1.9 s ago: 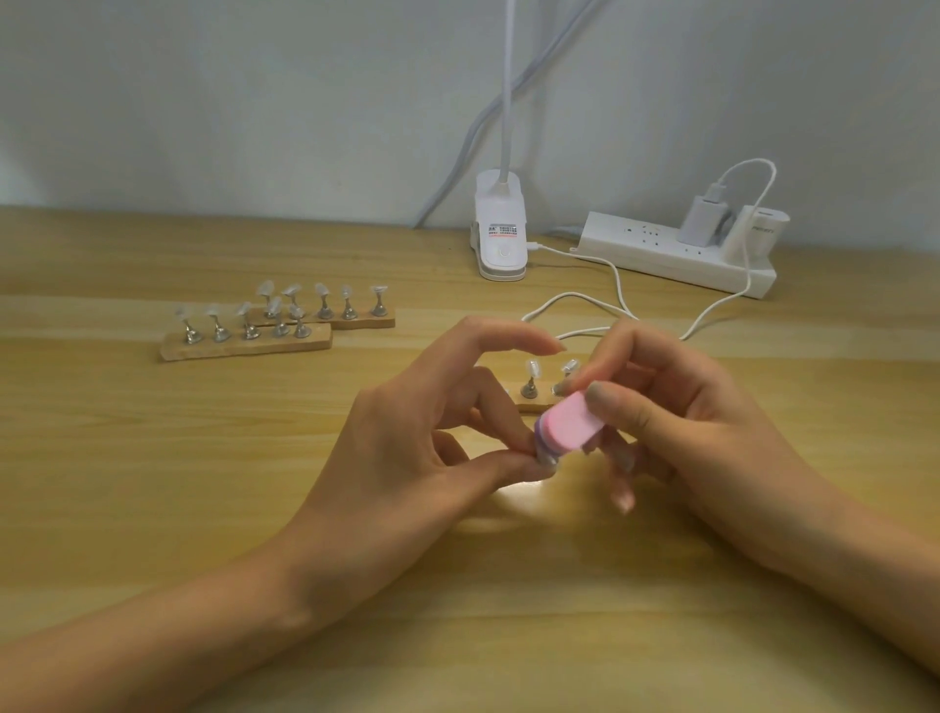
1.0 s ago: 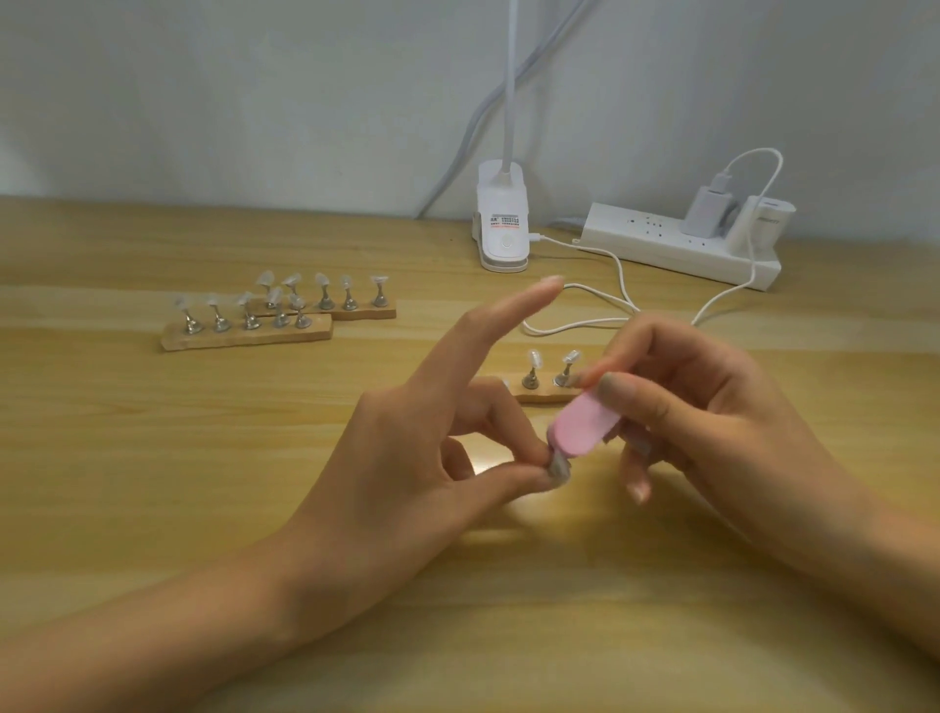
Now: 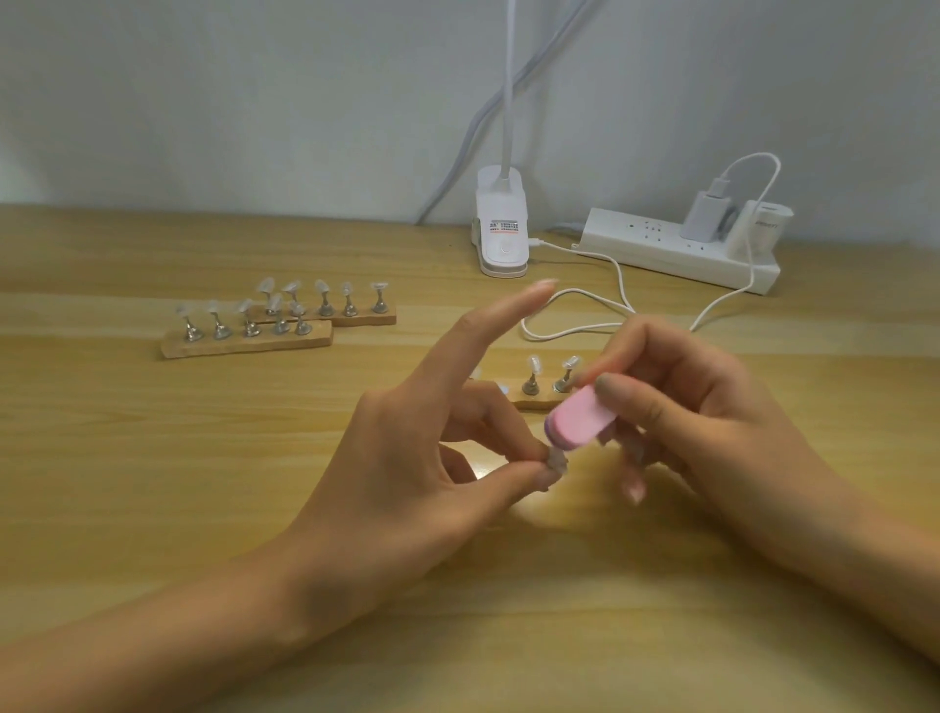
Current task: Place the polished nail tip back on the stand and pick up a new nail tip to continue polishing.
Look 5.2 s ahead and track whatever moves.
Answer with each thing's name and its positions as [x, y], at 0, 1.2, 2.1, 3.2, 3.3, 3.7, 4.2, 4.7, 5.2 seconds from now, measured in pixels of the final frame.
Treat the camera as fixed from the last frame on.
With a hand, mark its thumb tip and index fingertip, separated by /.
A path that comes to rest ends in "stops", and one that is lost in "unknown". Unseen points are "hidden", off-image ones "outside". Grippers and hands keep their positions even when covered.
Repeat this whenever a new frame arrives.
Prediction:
pink and purple nail buffer: [582, 416] [577, 417] [588, 404] [626, 368] [627, 366] [629, 362] [679, 321] [647, 386] [588, 413]
clear nail tip on metal holder: [555, 460] [554, 464] [541, 454] [502, 348] [510, 380] [502, 367] [486, 378] stops
clear nail tip on metal holder: [532, 376] [532, 376] [532, 376] [532, 376] [532, 376] [532, 376] [522, 380] [544, 388] [554, 445]
left hand: [560, 469]/[556, 270] [558, 464]/[558, 285] [554, 461]/[554, 304] [530, 353]/[506, 211] [530, 385]/[529, 242] [512, 382]/[513, 260] [527, 398]/[543, 269] [547, 395]/[572, 263] [553, 466]/[543, 321]
right hand: [579, 403]/[588, 417] [572, 405]/[591, 419] [602, 392]/[606, 407] [665, 353]/[647, 363] [668, 353]/[645, 360] [663, 352]/[641, 362] [703, 316]/[681, 314] [687, 375]/[669, 368] [584, 406]/[605, 411]

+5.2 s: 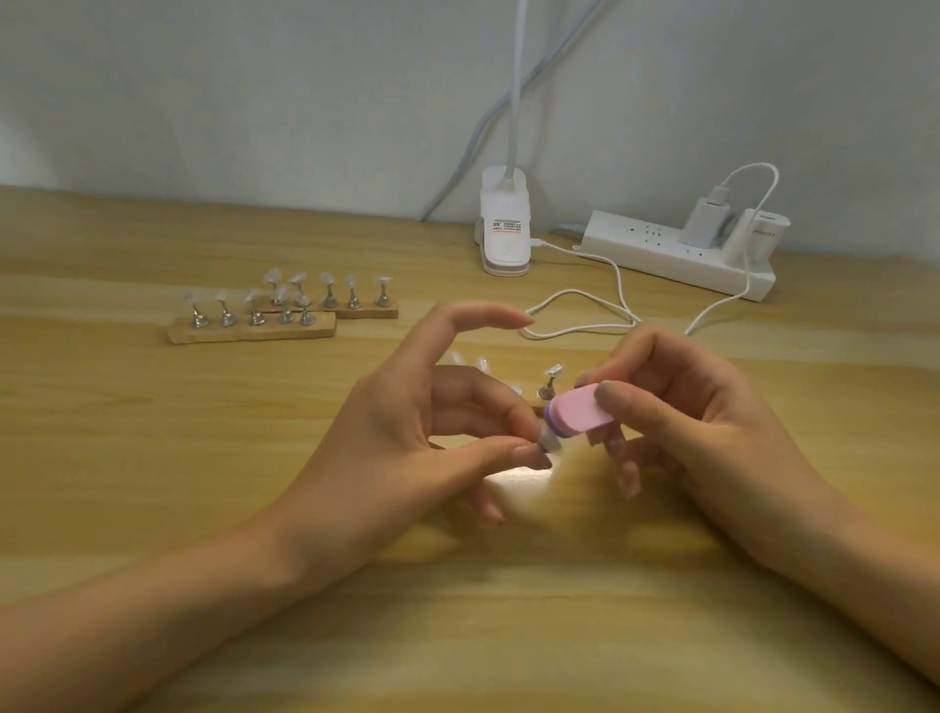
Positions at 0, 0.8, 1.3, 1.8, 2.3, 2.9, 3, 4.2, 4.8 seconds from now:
pink and purple nail buffer: [582, 409] [555, 445] [579, 411] [570, 433] [557, 467] [560, 467] [583, 427] stops
clear nail tip on metal holder: [548, 438] [552, 448] [555, 454] [565, 473] [561, 467] [556, 459] stops
left hand: [547, 458]/[542, 320] [544, 445]/[537, 343] [553, 454]/[536, 357] [570, 465]/[558, 372] [556, 452]/[555, 371] [564, 455]/[558, 377] [560, 452]/[554, 375] [555, 455]/[556, 381] [556, 459]/[546, 383]
right hand: [578, 402]/[598, 407] [563, 423]/[590, 429] [574, 420]/[601, 421] [575, 411]/[602, 416] [574, 433]/[591, 441] [571, 429]/[588, 437] [574, 428]/[601, 429] [620, 398]/[621, 402] [605, 413]/[611, 412]

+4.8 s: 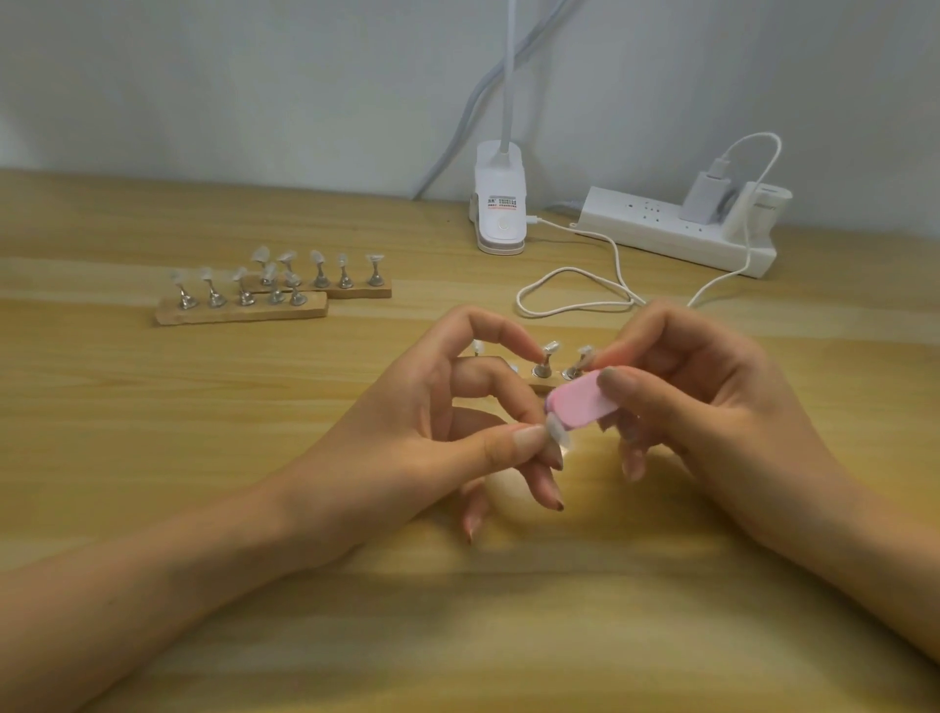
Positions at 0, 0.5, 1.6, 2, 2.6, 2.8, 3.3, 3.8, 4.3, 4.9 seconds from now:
pink and purple nail buffer: [585, 400] [570, 435] [603, 378] [603, 371] [588, 391] [585, 397] [599, 388] [592, 394] [598, 387] [570, 433]
clear nail tip on metal holder: [557, 432] hidden [556, 422] [531, 402] [556, 414] [556, 413] [557, 409] [565, 421] stops
left hand: [550, 433]/[540, 356] [571, 441]/[541, 363] [551, 414]/[548, 345] [548, 416]/[527, 338] [555, 416]/[526, 331] [555, 416]/[493, 354] [555, 423]/[483, 365] [556, 432]/[480, 369] [555, 437]/[482, 376] [554, 443]/[485, 385]
right hand: [601, 385]/[607, 384] [588, 403]/[589, 400] [642, 359]/[634, 363] [647, 359]/[628, 361] [594, 382]/[601, 384] [586, 395]/[603, 396] [628, 371]/[617, 374] [633, 358]/[625, 364] [637, 357]/[627, 364] [597, 394]/[600, 391]

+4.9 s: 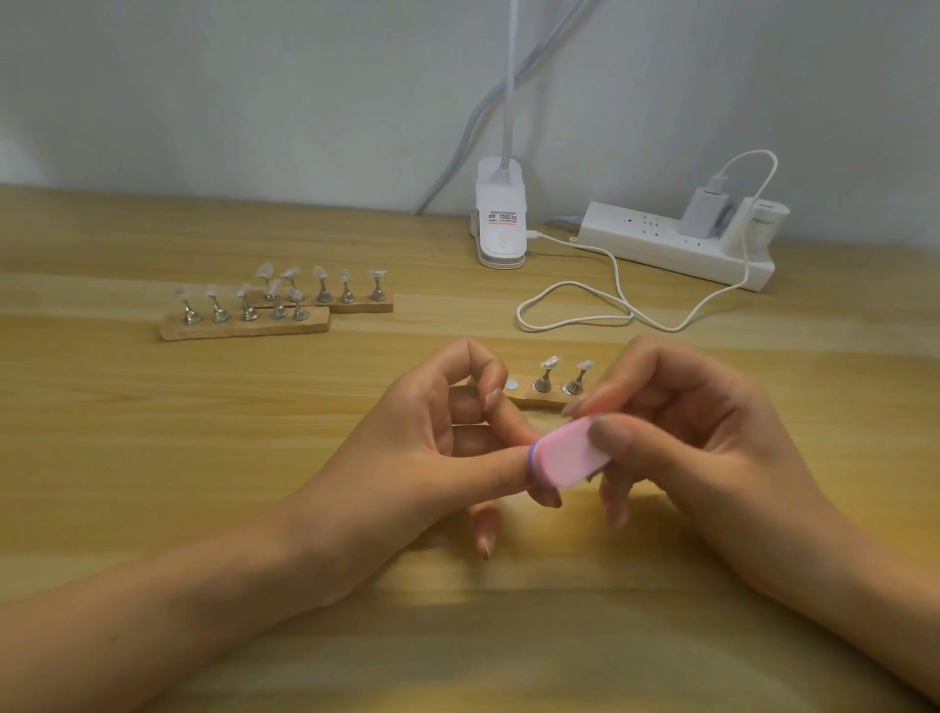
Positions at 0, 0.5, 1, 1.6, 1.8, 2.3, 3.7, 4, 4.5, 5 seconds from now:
pink and purple nail buffer: [570, 451] [586, 419] [585, 431] [587, 423] [590, 419] [581, 434] [597, 407] [600, 419] [658, 355] [658, 343]
clear nail tip on metal holder: [564, 446] [564, 451] [572, 465] [565, 458] [566, 458] [567, 467] [564, 442] [563, 448] [463, 285] [515, 364]
left hand: [554, 461]/[486, 402] [571, 466]/[482, 404] [562, 468]/[491, 405] [557, 460]/[490, 405] [557, 461]/[489, 405] [559, 465]/[491, 406] [554, 455]/[480, 399] [569, 464]/[479, 402] [497, 307]/[466, 231] [533, 367]/[540, 274]
right hand: [597, 413]/[599, 409] [594, 421]/[603, 412] [617, 401]/[602, 401] [610, 402]/[596, 405] [610, 402]/[596, 402] [613, 398]/[597, 401] [624, 388]/[619, 392] [638, 378]/[634, 387] [682, 335]/[691, 343] [684, 330]/[683, 337]

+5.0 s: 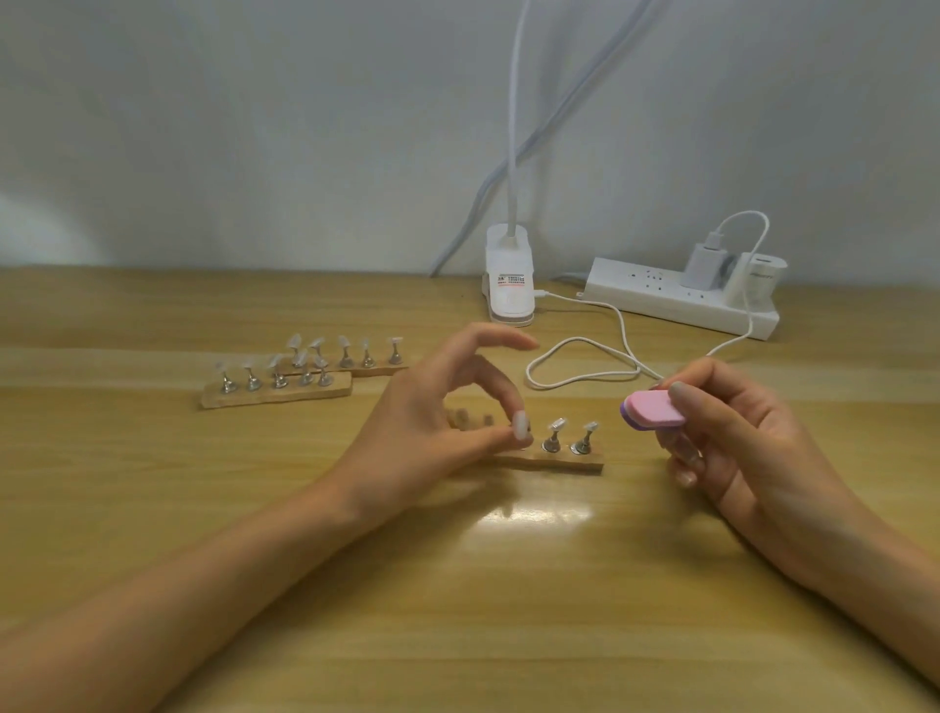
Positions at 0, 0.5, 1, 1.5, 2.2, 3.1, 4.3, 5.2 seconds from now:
pink and purple nail buffer: [655, 410] [653, 408] [657, 398] [671, 374] [608, 451] [621, 454] [623, 484] [607, 518]
clear nail tip on metal holder: [554, 435] [554, 435] [556, 434] [566, 440] [592, 477] [590, 476] hidden hidden
left hand: [539, 431]/[542, 345] [542, 440]/[542, 372] [559, 439]/[580, 333] [573, 423]/[611, 347] [605, 494]/[574, 361] [586, 484]/[537, 417] [592, 494]/[542, 425] [589, 505]/[541, 443]
right hand: [677, 398]/[679, 403] [673, 400]/[675, 407] [696, 390]/[674, 392] [726, 373]/[645, 370] [650, 452]/[613, 422] [624, 468]/[613, 429] [638, 482]/[624, 453] [629, 500]/[612, 465]

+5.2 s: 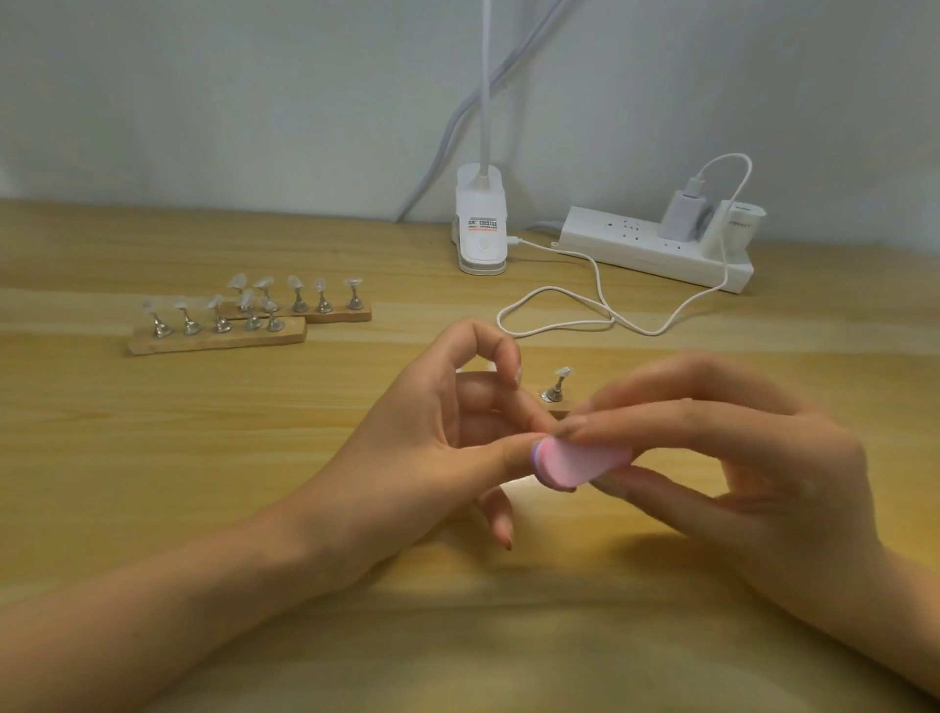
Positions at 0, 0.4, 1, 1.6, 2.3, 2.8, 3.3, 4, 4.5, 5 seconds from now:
pink and purple nail buffer: [580, 457] [588, 438] [622, 378] [611, 393] [609, 410] [622, 399] [601, 423] [609, 410] stops
clear nail tip on metal holder: hidden hidden [574, 432] [576, 431] [572, 428] [574, 425] [576, 432] [578, 442] [589, 456] [583, 448]
left hand: [561, 444]/[511, 381] [562, 442]/[511, 379] [569, 433]/[511, 376] [574, 435]/[511, 376] [563, 429]/[509, 376] [580, 426]/[513, 370] [565, 436]/[508, 375] [566, 449]/[508, 385] [592, 466]/[512, 384] [572, 454]/[511, 387]
right hand: [603, 439]/[587, 400] [603, 434]/[592, 390] [619, 399]/[620, 355] [614, 403]/[620, 361] [618, 424]/[614, 377] [625, 414]/[629, 361] [611, 428]/[608, 377] [612, 430]/[608, 388] [617, 410]/[617, 360] [611, 435]/[602, 389]

